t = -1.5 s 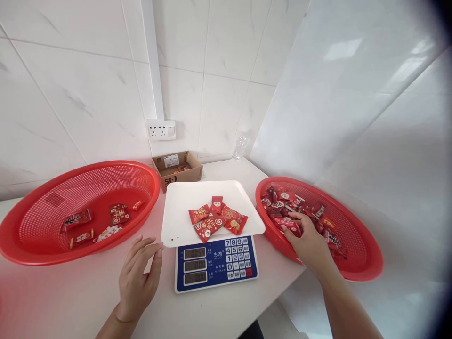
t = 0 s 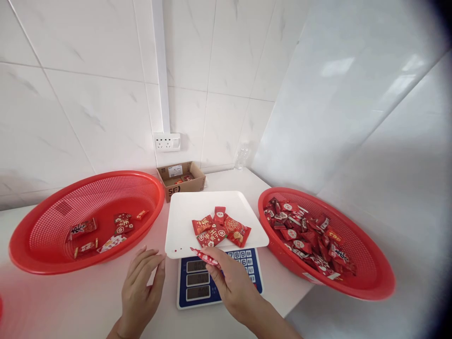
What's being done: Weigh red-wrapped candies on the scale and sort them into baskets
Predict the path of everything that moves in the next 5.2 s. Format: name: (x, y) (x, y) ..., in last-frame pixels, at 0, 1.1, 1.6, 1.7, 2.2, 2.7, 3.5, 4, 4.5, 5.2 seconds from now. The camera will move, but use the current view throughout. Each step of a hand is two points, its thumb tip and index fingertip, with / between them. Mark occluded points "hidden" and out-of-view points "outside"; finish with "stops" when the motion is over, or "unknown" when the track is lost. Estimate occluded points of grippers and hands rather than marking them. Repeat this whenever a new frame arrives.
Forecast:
red polka-dot candy packet: (206, 257) (221, 255) (231, 256) (233, 254) (247, 247) (224, 217) (211, 215) (211, 215) (221, 215) (289, 271)
left hand: (159, 262)/(165, 260) (160, 263)/(167, 259) (160, 263)/(167, 260) (161, 263)/(167, 260) (161, 263)/(167, 259) (161, 263)/(167, 260) (163, 263)/(170, 260) (181, 249)/(185, 237) (219, 219)/(218, 212) (265, 273)/(283, 267)
right hand: (209, 266)/(199, 252) (222, 263)/(213, 247) (229, 261)/(222, 247) (231, 260)/(224, 246) (247, 249)/(241, 244) (239, 227)/(223, 212) (288, 248)/(283, 242) (288, 248)/(283, 243) (289, 249)/(281, 243) (270, 270)/(255, 242)

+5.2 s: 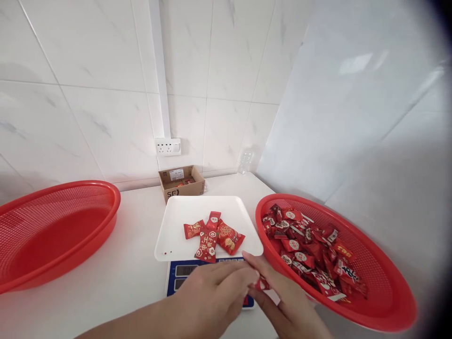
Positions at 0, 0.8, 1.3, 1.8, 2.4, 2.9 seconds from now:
red polka-dot candy packet: (262, 283) (293, 250) stops
red candy with gold lettering: (194, 229) (194, 229) (198, 228) (161, 209) hidden hidden
red flower-patterned candy packet: (207, 245) (207, 245) (207, 245) (207, 245) (210, 245) (154, 218)
right hand: (252, 281)/(242, 250) (270, 252)/(271, 234) (272, 253)/(269, 239) (272, 254)/(269, 239) (261, 253)/(260, 236) (229, 247)/(225, 230)

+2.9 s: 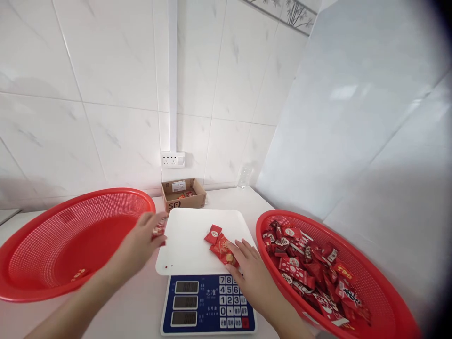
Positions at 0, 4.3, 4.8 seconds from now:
red flower-patterned candy packet: (159, 229) (110, 231) (110, 231)
red candy packet with gold picture: (225, 250) (115, 248) (115, 248)
right hand: (230, 263)/(227, 245) (269, 269)/(259, 251) (285, 248)/(281, 230)

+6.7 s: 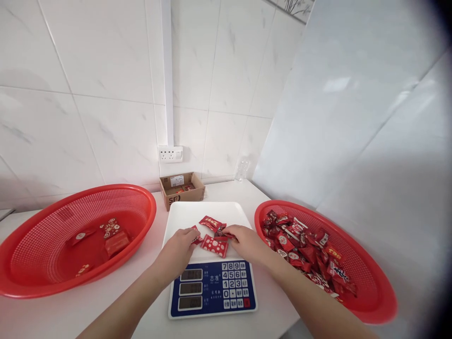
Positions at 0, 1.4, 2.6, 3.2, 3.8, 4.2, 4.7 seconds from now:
left hand: (192, 241)/(201, 236) (207, 270)/(207, 245) (206, 237)/(207, 223) (207, 235)/(207, 221) (193, 244)/(195, 244) (189, 240)/(190, 233) (156, 267)/(156, 254)
right hand: (235, 239)/(220, 234) (227, 260)/(222, 245) (221, 250)/(218, 241) (218, 247)/(218, 234) (218, 246)/(217, 234) (240, 251)/(238, 237) (277, 267)/(278, 251)

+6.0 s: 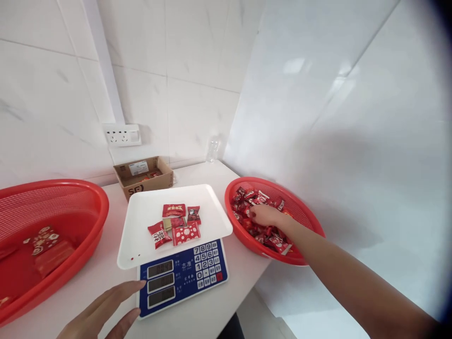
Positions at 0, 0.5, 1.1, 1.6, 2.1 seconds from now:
small orange-red candy: hidden hidden (232, 195) (191, 221) (191, 221)

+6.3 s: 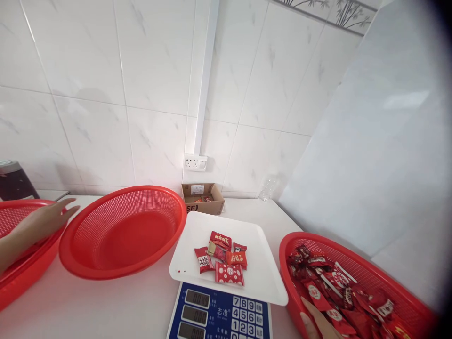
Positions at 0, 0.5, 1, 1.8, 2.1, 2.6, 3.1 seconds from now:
handful of red-wrapped candies: (221, 258) (221, 258) (221, 258) (221, 258) (221, 258) (221, 258) (232, 254)
pair of red-white and gold candies: (208, 256) (208, 256) (208, 256) (216, 250) (181, 219) (162, 235) (138, 256)

